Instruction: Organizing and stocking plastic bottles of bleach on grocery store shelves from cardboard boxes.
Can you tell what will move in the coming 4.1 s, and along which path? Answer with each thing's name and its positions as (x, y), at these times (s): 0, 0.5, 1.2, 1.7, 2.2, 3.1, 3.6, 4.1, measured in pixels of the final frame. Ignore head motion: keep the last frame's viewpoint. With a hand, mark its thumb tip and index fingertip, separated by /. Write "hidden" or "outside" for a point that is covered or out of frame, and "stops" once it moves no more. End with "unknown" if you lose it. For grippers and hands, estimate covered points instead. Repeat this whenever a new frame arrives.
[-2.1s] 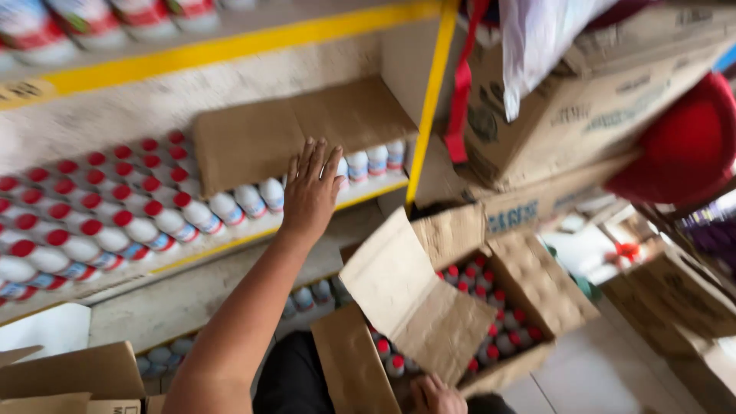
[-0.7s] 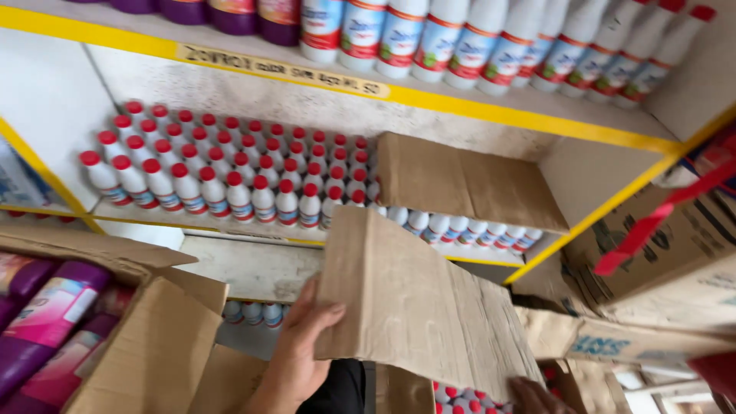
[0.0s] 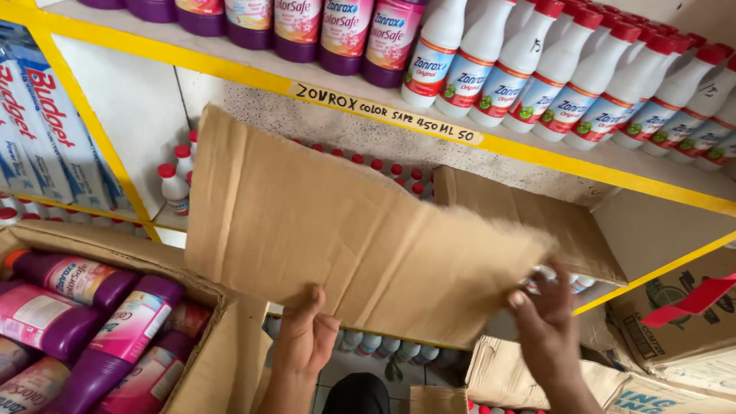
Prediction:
large cardboard sheet: (357, 239) (304, 176) (323, 186) (330, 188) (325, 189) (281, 169) stops
small cardboard piece with red print: (592, 329) (592, 329) (592, 329) (592, 329) (592, 329) (592, 329) (604, 304) (645, 330)
left hand: (318, 292)/(316, 271) (304, 209)/(299, 198) (294, 211)/(285, 210) (300, 213)/(293, 209) (305, 213)/(302, 213) (501, 380)/(494, 379) (585, 332)/(607, 318) (619, 337)/(636, 329)
right hand: (511, 301)/(538, 265) (420, 234)/(441, 198) (413, 237)/(424, 219) (417, 252)/(421, 234) (431, 258)/(430, 228) outside outside outside

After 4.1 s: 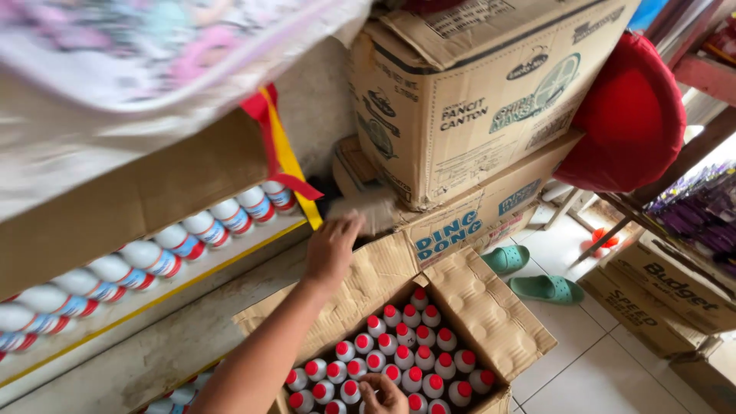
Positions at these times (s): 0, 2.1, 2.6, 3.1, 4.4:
small cardboard piece with red print: (362, 212) outside outside outside hidden
left hand: (348, 234)/(356, 216) outside outside outside outside

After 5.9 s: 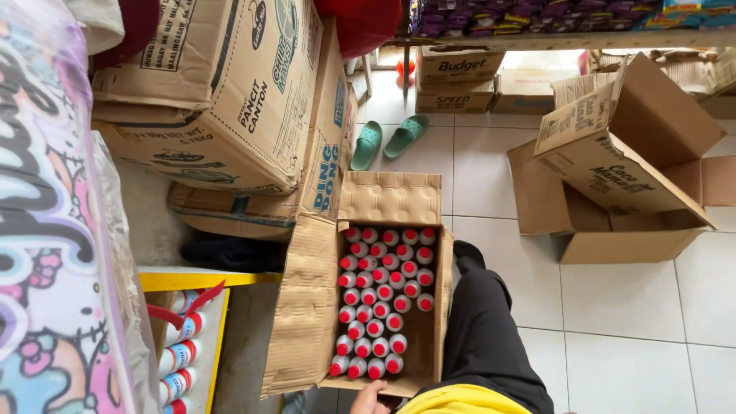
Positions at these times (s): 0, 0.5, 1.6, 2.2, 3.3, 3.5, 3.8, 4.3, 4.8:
white bleach bottle with red cap: hidden hidden (389, 406) outside outside outside outside hidden hidden
left hand: (387, 380)/(392, 381) (388, 398)/(397, 401) (387, 406)/(383, 398) outside outside outside (37, 399)/outside (45, 344)/outside (95, 336)/(55, 331)

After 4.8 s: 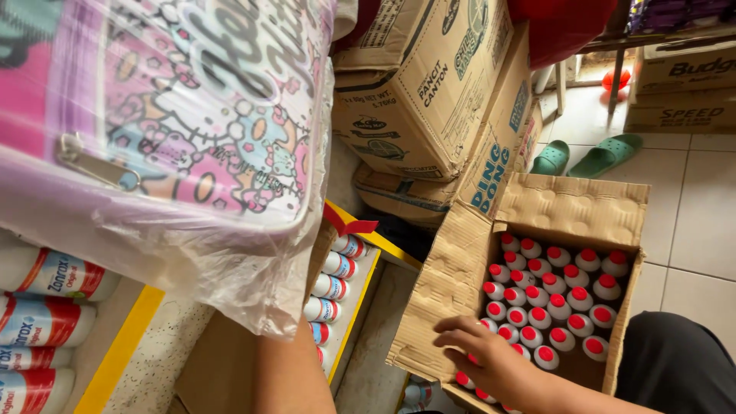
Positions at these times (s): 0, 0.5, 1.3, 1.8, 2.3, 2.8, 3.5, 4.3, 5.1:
white bleach bottle with red cap: hidden hidden hidden hidden hidden (525, 348) (516, 346) (410, 373) (226, 258)
left hand: (302, 221)/(283, 211) (305, 257)/(289, 249) (275, 262)/(263, 255) (273, 205)/(264, 200) (395, 293)/(391, 292) (501, 351)/(500, 343) (516, 366)/(510, 344) (431, 371)/(414, 349) (254, 259)/(247, 251)
right hand: (447, 357)/(435, 345) (502, 369)/(489, 352) (505, 366)/(494, 350) (518, 377)/(512, 363) (502, 360)/(498, 350) (528, 355)/(519, 346) (519, 353)/(515, 342) (397, 359)/(388, 336) (276, 266)/(268, 249)

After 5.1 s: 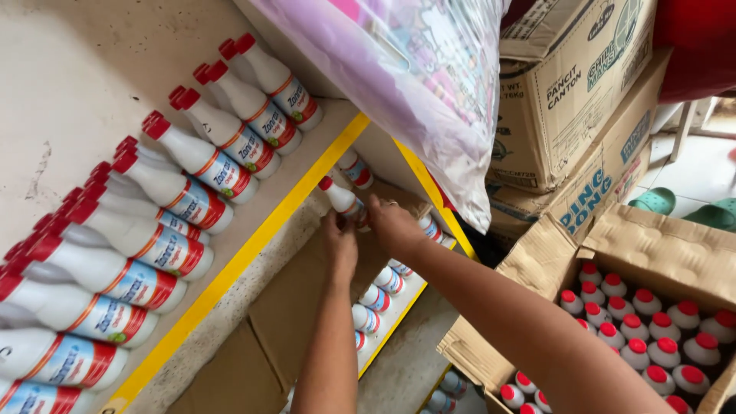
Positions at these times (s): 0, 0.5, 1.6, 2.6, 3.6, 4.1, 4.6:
white bleach bottle with red cap: (344, 201) (337, 191) (340, 182) stops
white bleach bottle with red cap: hidden hidden hidden (597, 371) (545, 334) (396, 271) (329, 217)
left hand: (356, 214)/(350, 206) (343, 195)/(328, 188) (524, 318)/(525, 311) (590, 393)/(582, 363) (561, 371)/(549, 339) (415, 293)/(396, 266) (346, 230)/(338, 223)
right hand: (376, 224)/(372, 208) (366, 238)/(359, 213) (552, 322)/(543, 308) (603, 376)/(590, 358) (552, 326)/(546, 303) (427, 297)/(418, 262) (359, 238)/(352, 217)

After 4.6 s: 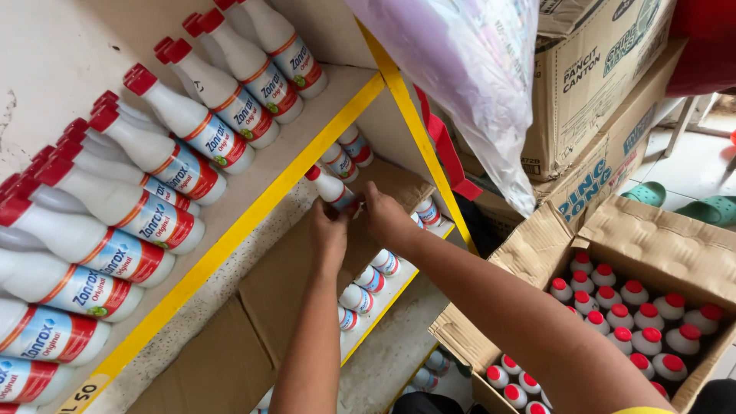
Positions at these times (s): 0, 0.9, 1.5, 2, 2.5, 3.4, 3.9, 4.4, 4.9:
white bleach bottle with red cap: (333, 191) (324, 172) stops
white bleach bottle with red cap: hidden hidden hidden hidden (632, 331) (568, 337) (414, 275) (315, 207) (301, 191)
left hand: (350, 205)/(342, 198) (328, 198)/(317, 195) (495, 333)/(497, 322) (570, 382)/(570, 375) (584, 394)/(591, 368) (568, 375)/(559, 353) (440, 298)/(425, 275) (336, 218)/(319, 207) (312, 195)/(293, 187)
right hand: (364, 214)/(357, 192) (360, 231)/(344, 213) (507, 339)/(505, 329) (599, 370)/(596, 366) (622, 359)/(622, 352) (561, 327)/(558, 307) (440, 290)/(436, 266) (344, 237)/(337, 206) (337, 238)/(329, 224)

